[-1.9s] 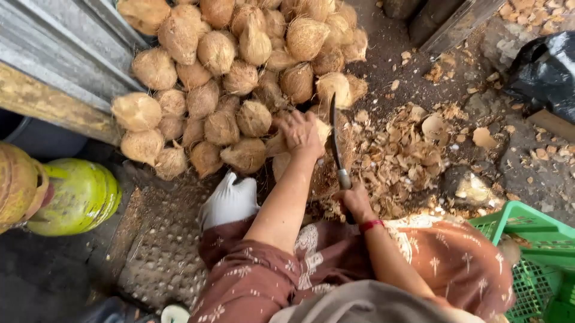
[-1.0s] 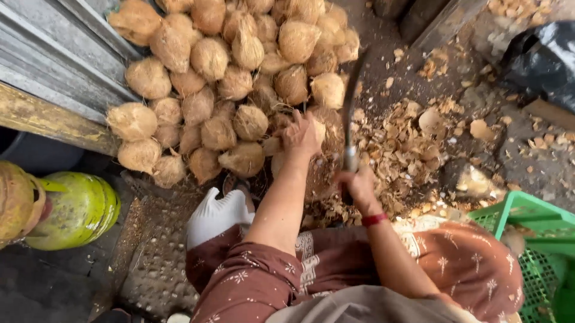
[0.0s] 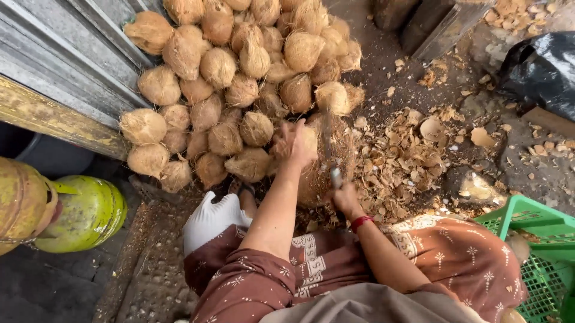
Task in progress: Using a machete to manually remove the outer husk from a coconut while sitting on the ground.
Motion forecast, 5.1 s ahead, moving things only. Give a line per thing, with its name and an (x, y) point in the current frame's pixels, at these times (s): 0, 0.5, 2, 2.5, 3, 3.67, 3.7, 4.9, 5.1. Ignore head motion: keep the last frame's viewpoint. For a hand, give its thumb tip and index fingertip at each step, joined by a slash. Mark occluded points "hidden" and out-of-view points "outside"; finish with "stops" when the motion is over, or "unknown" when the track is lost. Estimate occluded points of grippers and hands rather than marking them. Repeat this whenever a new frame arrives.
curved machete with metal collar: (331, 153) (322, 159) (335, 138) (341, 119) (355, 101) (394, 109) (381, 124) (328, 162) (328, 161)
brown fibrous coconut: (300, 141) (283, 144) (299, 148) (298, 145) (297, 148) (300, 152) (301, 150) (306, 155) (301, 153)
left hand: (316, 155)/(303, 122) (289, 138)/(266, 153) (316, 154)/(287, 137) (316, 148)/(284, 136) (315, 151)/(283, 139) (304, 172)/(290, 134) (309, 173)/(291, 133) (325, 174)/(300, 130) (310, 170)/(298, 133)
right hand: (324, 200)/(327, 194) (325, 200)/(329, 198) (325, 187)/(326, 182) (329, 178)/(334, 173) (333, 173)/(336, 165) (335, 165)/(343, 165) (336, 165)/(342, 167) (327, 206)/(331, 197) (328, 208)/(330, 194)

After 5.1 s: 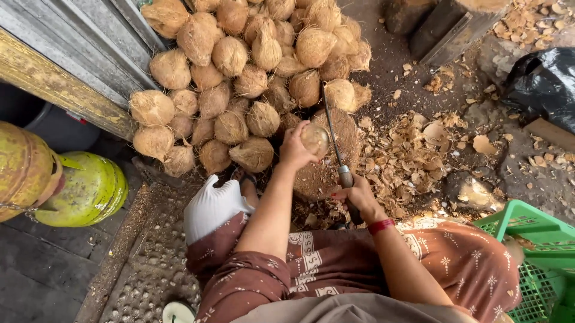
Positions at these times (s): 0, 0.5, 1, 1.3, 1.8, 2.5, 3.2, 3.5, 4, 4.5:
curved machete with metal collar: (337, 151) (343, 150) (345, 141) (413, 107) (403, 128) (356, 113) (331, 148) (402, 117) (351, 143) (332, 151)
brown fibrous coconut: (311, 142) (320, 133) (319, 135) (317, 138) (315, 136) (312, 136) stops
left hand: (318, 160)/(309, 122) (333, 148)/(312, 114) (324, 155)/(322, 117) (324, 158)/(316, 120) (321, 155)/(312, 119) (323, 154)/(308, 119) stops
right hand: (334, 197)/(337, 184) (334, 196)/(338, 190) (331, 186)/(337, 182) (349, 170)/(355, 169) (343, 168)/(347, 169) (335, 176)/(338, 171) (324, 188)/(330, 183) (337, 169)/(348, 168) (329, 180)/(333, 179) (326, 193)/(331, 189)

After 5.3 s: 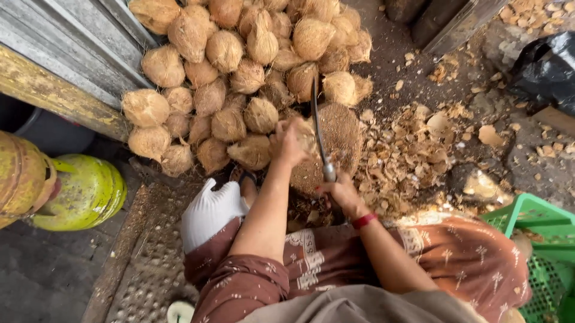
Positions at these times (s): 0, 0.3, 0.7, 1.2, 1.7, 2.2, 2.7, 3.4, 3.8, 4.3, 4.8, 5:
curved machete with metal collar: (320, 142) (352, 136) (367, 127) (348, 147) (335, 134) (327, 134) (321, 156) (324, 150) (324, 152) (322, 149) (332, 152) (329, 157)
right hand: (318, 186)/(320, 180) (328, 176)/(333, 171) (329, 170)/(334, 172) (327, 181)/(330, 178) (330, 179)/(334, 175) (322, 177)/(323, 173) (320, 196)/(325, 195) (320, 191)/(324, 186) (321, 191)/(324, 186) (322, 189)/(324, 184) (328, 189)/(333, 184) (326, 198)/(327, 193)

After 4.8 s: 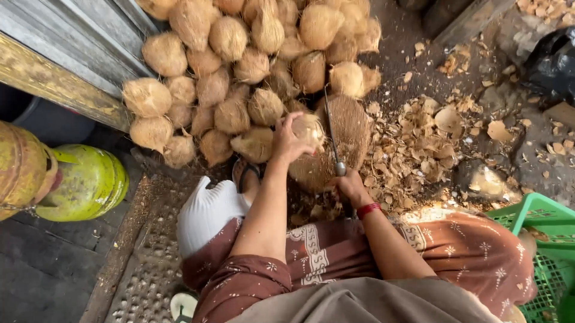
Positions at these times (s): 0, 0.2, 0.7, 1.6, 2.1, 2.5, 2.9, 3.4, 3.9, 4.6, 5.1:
curved machete with metal collar: (334, 145) (331, 151) (332, 147) (334, 151) (342, 120) (327, 130) (331, 144) (338, 124) (340, 132) (325, 147) (322, 142)
left hand: (313, 152)/(302, 115) (314, 150)/(307, 112) (318, 151)/(307, 113) (316, 153)/(306, 115) (310, 155)/(303, 114) (311, 154)/(304, 115) (312, 155)/(306, 114) (323, 156)/(318, 116) (319, 154)/(317, 116) (304, 150)/(296, 110) (313, 154)/(305, 117)
right hand: (329, 183)/(334, 179) (327, 192)/(328, 187) (324, 184)/(329, 180) (323, 182)/(326, 176) (330, 164)/(334, 156) (324, 180)/(328, 177) (324, 189)/(327, 187) (329, 172)/(331, 166) (333, 181)/(335, 176) (325, 190)/(329, 185) (320, 177)/(323, 173)

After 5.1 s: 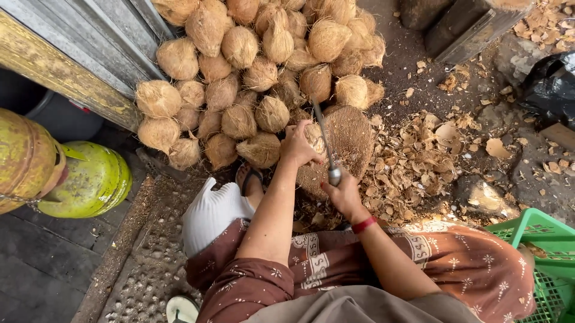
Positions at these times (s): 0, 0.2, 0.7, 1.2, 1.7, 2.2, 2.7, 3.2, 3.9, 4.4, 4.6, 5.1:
curved machete with metal collar: (327, 148) (324, 148) (337, 158) (334, 130) (327, 145) (328, 152) (334, 152) (334, 150) (344, 157) (346, 162) (348, 162) (324, 145)
brown fibrous coconut: (310, 139) (306, 139) (307, 139) (317, 141) (317, 141) (319, 138) (318, 142) (323, 141) (318, 142) (319, 147) (318, 148) (294, 133)
left hand: (318, 159)/(311, 123) (316, 159)/(308, 123) (314, 156)/(306, 120) (322, 164)/(313, 121) (325, 163)/(313, 122) (326, 153)/(315, 129) (324, 165)/(313, 126) (331, 162)/(316, 125) (329, 164)/(311, 128) (324, 170)/(313, 130) (323, 166)/(311, 130) (296, 151)/(285, 116)
right hand: (324, 182)/(327, 179) (321, 187)/(325, 187) (330, 195)/(334, 192) (329, 176)/(333, 169) (329, 184)/(332, 180) (328, 182)/(331, 181) (331, 182)/(334, 179) (326, 194)/(330, 189) (331, 191)/(336, 191) (341, 194)/(345, 195) (346, 186)/(354, 192) (327, 183)/(328, 179)

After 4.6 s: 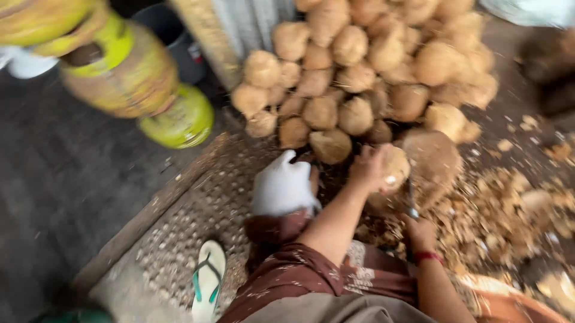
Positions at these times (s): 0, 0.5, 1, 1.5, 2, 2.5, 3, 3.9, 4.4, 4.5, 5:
curved machete with metal collar: (411, 193) (394, 167) (415, 166) (442, 159) (414, 162) (405, 174) (400, 171) (411, 179) (412, 172) (423, 160) (402, 172)
brown fibrous coconut: (389, 167) (371, 144) (387, 160) (388, 155) (392, 153) (388, 154) (383, 158) (393, 152) stops
left hand: (386, 186)/(389, 148) (365, 162)/(369, 125) (388, 177)/(394, 137) (381, 171)/(388, 134) (386, 171)/(389, 135) (385, 168)/(390, 138) (378, 173)/(384, 146) (383, 163)/(395, 139) (382, 172)/(393, 133) (382, 174)/(390, 135) (396, 171)/(395, 136)
right hand: (400, 216)/(404, 224) (381, 204)/(384, 201) (393, 205)/(401, 204) (402, 195)/(407, 195) (388, 195)/(397, 191) (386, 197)/(392, 195) (384, 201)/(389, 199) (386, 204)/(392, 206) (388, 200)/(393, 202) (395, 196)/(403, 196) (382, 201)/(389, 203)

